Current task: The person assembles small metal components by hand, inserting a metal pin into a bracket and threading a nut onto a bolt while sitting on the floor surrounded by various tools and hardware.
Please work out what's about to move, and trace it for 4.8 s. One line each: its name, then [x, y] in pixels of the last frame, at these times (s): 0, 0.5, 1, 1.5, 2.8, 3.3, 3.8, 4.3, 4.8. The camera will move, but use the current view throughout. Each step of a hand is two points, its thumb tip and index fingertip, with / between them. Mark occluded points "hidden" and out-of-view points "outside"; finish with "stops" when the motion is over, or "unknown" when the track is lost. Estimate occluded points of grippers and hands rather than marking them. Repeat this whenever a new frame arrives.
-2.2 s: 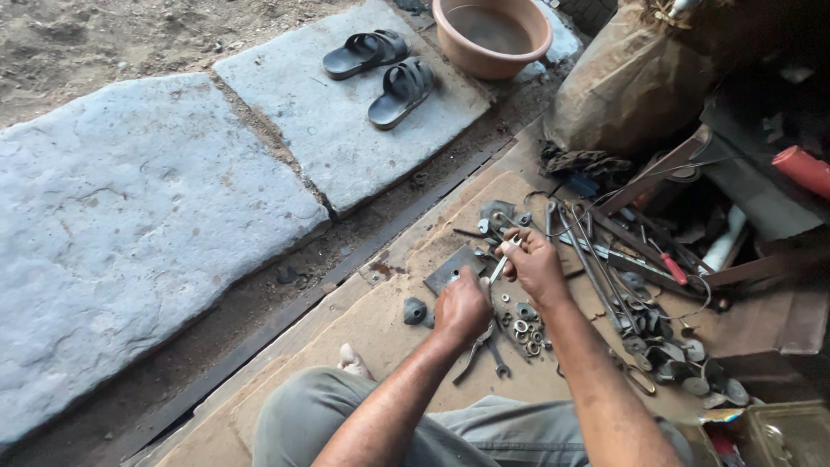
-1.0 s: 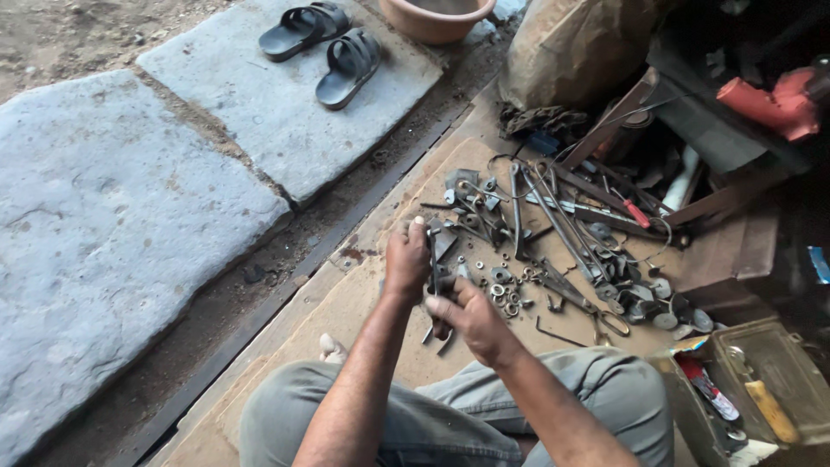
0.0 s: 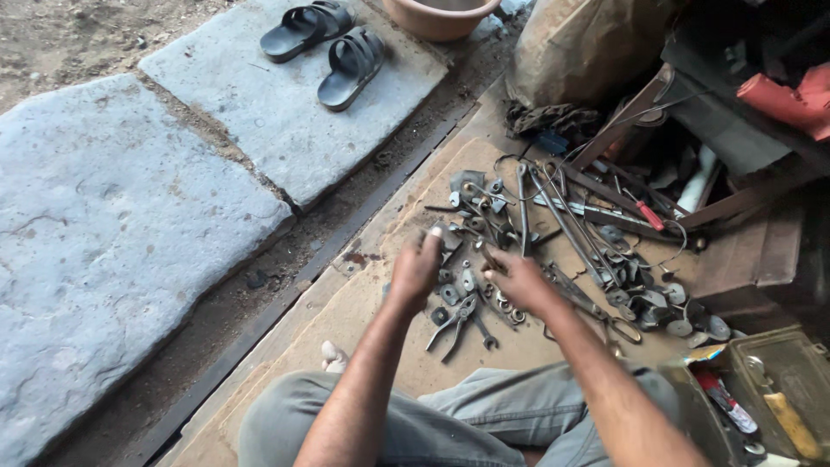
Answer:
silver combination wrench: [492, 259] [504, 266] [511, 286] [521, 303] stops
dark metal pliers: [455, 323] [455, 323] [455, 323] [455, 323] [469, 281] [451, 256] [443, 252] [447, 248] [467, 245]
small bolt with nut: [440, 245] [443, 253] [433, 247] [429, 230] [424, 230] [431, 232] [423, 228] [430, 225] [456, 217]
left hand: [438, 230]/[440, 244] [428, 236]/[442, 251] [430, 235]/[433, 239] [429, 232]/[431, 220] [412, 216]/[428, 215] [398, 207]/[439, 210] [396, 203]/[438, 209] [413, 209]/[450, 217] [449, 232]/[454, 208]
right hand: [487, 274]/[484, 256] [481, 287]/[473, 280] [493, 300]/[499, 297] [450, 342]/[470, 339] [470, 311]/[460, 282] [458, 295]/[466, 268] [459, 297]/[462, 267] [459, 291]/[463, 255] [473, 286]/[475, 246]

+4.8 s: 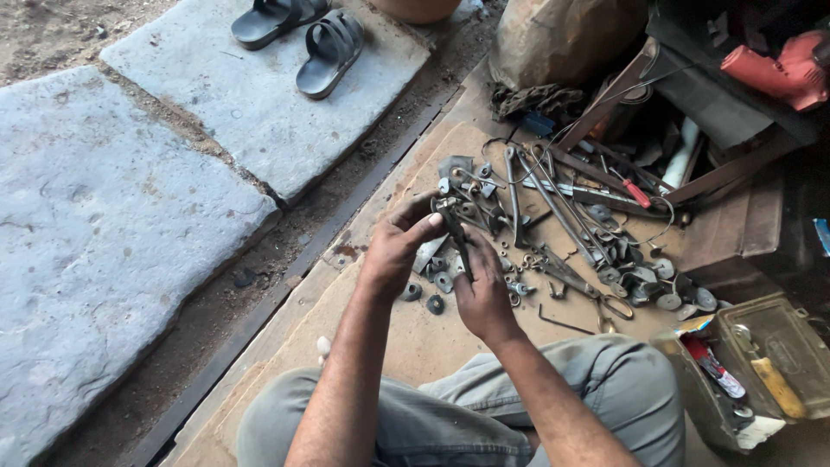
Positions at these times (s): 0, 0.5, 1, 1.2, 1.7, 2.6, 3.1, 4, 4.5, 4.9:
left hand: [437, 218]/[441, 194] [446, 227]/[442, 197] [446, 230]/[442, 199] [447, 232]/[444, 199] [448, 228]/[441, 197] [449, 234]/[446, 201] [450, 234]/[449, 201] [467, 237]/[466, 240] [468, 239]/[467, 240] [468, 242]/[464, 247]
right hand: [463, 272]/[464, 232] [468, 270]/[471, 219] [468, 271]/[467, 243] [469, 269]/[463, 244] [463, 273]/[455, 257] [476, 265]/[471, 245] [477, 261]/[470, 253] [451, 248]/[445, 238] stops

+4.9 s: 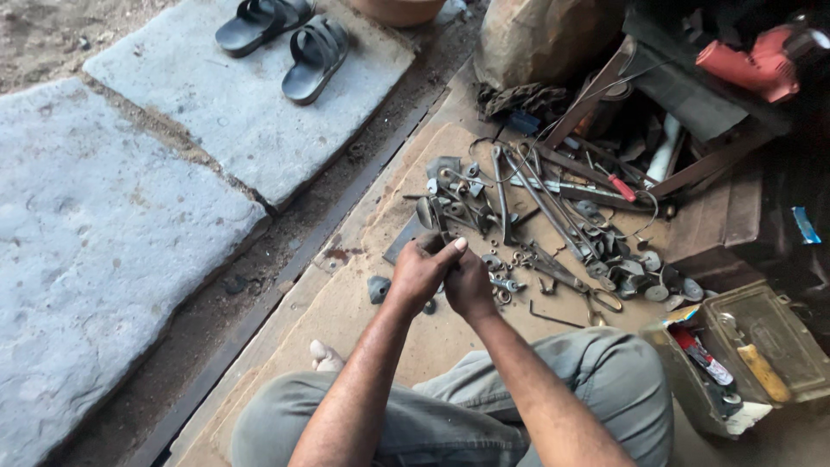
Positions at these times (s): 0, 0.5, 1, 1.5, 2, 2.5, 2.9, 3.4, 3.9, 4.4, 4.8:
silver combination wrench: [501, 282] [501, 282] [504, 285] [549, 223] [548, 220] [547, 218] [543, 221] [543, 222] [551, 221] [577, 213] [596, 199]
dark metal pliers: [441, 227] [410, 218] [428, 239] [432, 249] [433, 251] [437, 254] [439, 256] stops
small bolt with nut: [425, 209] [405, 195] [432, 215] [439, 226] [443, 232] [447, 235] [450, 237] [449, 236] [455, 240] stops
left hand: [461, 243]/[457, 248] [411, 226]/[432, 237] [414, 235]/[442, 255] [421, 241]/[443, 271] [422, 250]/[438, 273] [428, 250]/[443, 282] [433, 252]/[445, 287] [431, 251]/[444, 285] [435, 251]/[446, 286] [437, 256]/[449, 289] [435, 260]/[445, 291]
right hand: [447, 251]/[441, 246] [505, 290]/[502, 282] [496, 287]/[492, 286] [473, 270]/[462, 271] [462, 272]/[450, 274] [462, 272]/[451, 276] [457, 276]/[446, 277] [459, 274]/[451, 270] [468, 273]/[459, 267] [476, 269]/[471, 283] [499, 249]/[496, 253]

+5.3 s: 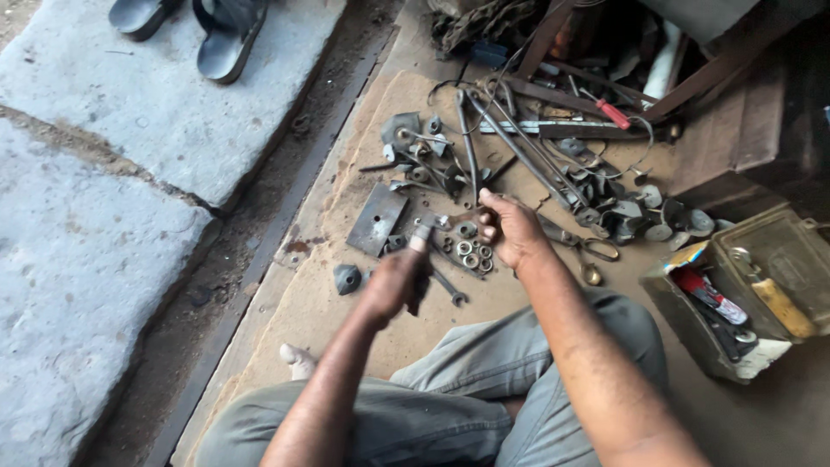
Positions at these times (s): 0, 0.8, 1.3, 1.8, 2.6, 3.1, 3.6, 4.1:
silver combination wrench: [467, 217] [451, 214] [454, 219] [463, 218] [424, 239] [462, 222] [430, 215] [424, 221]
dark metal pliers: [419, 246] [411, 234] [416, 235] [424, 242] [406, 237] [365, 215] [383, 219] [390, 219]
small bolt with nut: [436, 223] [423, 213] [429, 215] [438, 222] [416, 222] [368, 189] [391, 195] [399, 197]
left hand: [421, 244]/[431, 275] [401, 231]/[425, 264] [408, 236]/[428, 268] [419, 240]/[427, 280] [413, 264]/[412, 267] [355, 216]/[377, 246] [370, 219]/[399, 248] [378, 219]/[406, 251]
right hand: [485, 192]/[487, 203] [473, 204]/[468, 214] [471, 207]/[465, 214] [480, 197]/[479, 203] [394, 278]/[400, 268] [442, 243]/[440, 226] [446, 233]/[430, 238] [436, 236]/[427, 241]

